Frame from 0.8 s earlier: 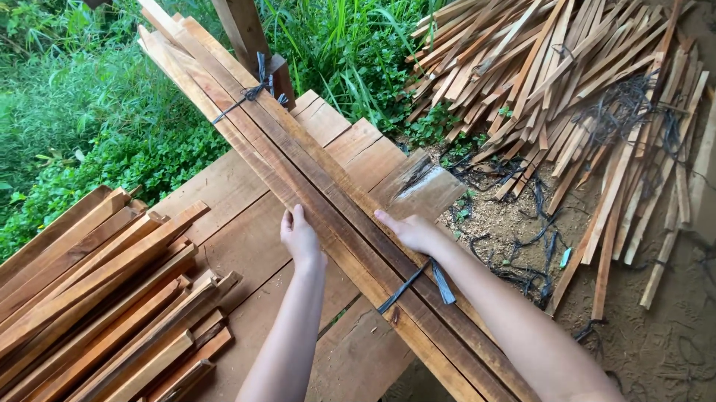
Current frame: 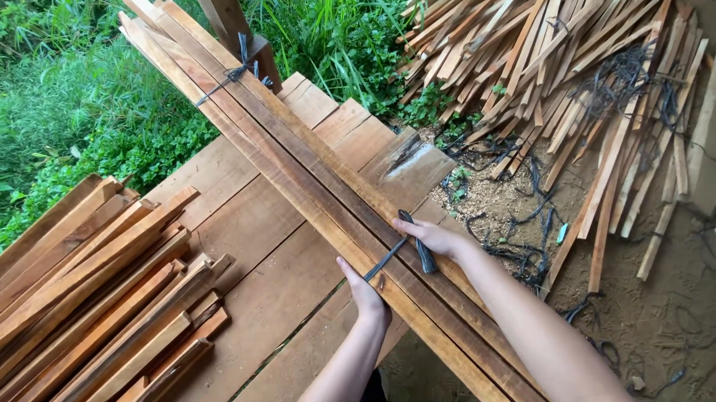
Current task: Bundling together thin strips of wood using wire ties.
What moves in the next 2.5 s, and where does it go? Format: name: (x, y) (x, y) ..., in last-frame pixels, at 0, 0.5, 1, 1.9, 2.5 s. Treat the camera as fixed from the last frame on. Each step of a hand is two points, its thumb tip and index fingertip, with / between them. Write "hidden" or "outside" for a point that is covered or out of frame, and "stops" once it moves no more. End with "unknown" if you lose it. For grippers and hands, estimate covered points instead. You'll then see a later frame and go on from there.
tied bundle of long wooden strips: (341, 212) (344, 202) (360, 152) (391, 178) (383, 175)
left hand: (337, 260)/(360, 249) (338, 237)/(356, 233) (416, 247)/(407, 246) (487, 305)/(455, 304) (482, 307)/(456, 304)
right hand: (394, 225)/(396, 228) (394, 212)/(400, 216) (484, 241)/(482, 233) (558, 297)/(560, 309) (557, 285)/(545, 286)

